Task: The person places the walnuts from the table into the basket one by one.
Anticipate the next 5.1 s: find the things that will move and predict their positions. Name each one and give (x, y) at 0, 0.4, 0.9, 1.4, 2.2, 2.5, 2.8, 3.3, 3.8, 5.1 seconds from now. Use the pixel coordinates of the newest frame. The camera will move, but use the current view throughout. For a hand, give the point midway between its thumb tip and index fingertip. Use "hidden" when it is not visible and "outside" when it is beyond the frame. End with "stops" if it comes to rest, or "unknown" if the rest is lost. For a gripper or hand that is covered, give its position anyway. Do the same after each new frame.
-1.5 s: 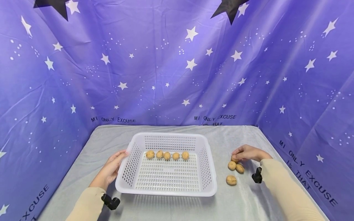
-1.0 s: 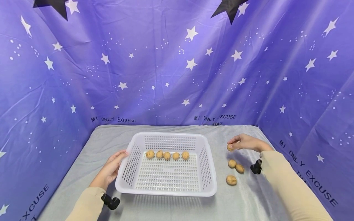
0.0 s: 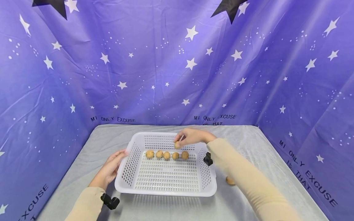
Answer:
light brown walnut: (178, 145) (157, 157) (145, 167) stops
light brown walnut: (232, 163) (232, 163) (232, 163) (232, 163) (232, 163) (232, 163) (232, 163) (232, 163) (232, 163) (220, 146)
right hand: (177, 146) (156, 158) (144, 168) (145, 167) (153, 154) (163, 148) (178, 141) (208, 139) (227, 154) (219, 145)

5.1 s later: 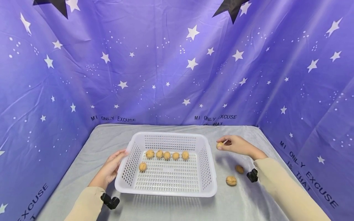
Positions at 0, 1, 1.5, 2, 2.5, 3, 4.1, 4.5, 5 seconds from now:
light brown walnut: (220, 146) (168, 150) (155, 163) (153, 168) stops
right hand: (220, 145) (168, 152) (155, 165) (153, 169) (154, 168) (158, 159) (208, 148) (228, 155) (240, 168)

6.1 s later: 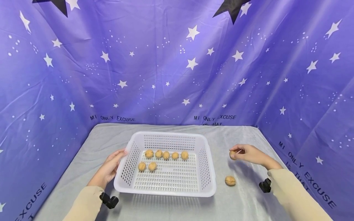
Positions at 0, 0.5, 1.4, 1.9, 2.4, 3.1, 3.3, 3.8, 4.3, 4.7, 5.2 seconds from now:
oval brown walnut: (233, 155) (219, 142) (178, 152) (165, 164) (165, 166) stops
right hand: (234, 154) (220, 143) (177, 153) (165, 166) (164, 168) (165, 163) (167, 160) (178, 151) (204, 148) (217, 156) (226, 176)

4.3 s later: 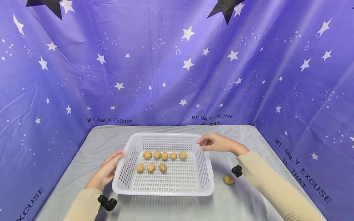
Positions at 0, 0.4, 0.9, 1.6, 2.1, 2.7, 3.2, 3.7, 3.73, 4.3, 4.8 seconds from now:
large light brown walnut: (228, 180) (228, 180) (228, 180) (230, 181) (226, 165) (207, 150) (185, 152) (175, 159) (174, 160) (173, 167) (172, 167)
right hand: (202, 147) (215, 155) (224, 174) (229, 179) (226, 165) (207, 152) (185, 154) (174, 162) (174, 162) (173, 170) (173, 168)

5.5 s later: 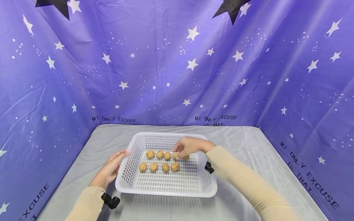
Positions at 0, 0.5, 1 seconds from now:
right hand: (178, 157) (194, 149) (212, 150)

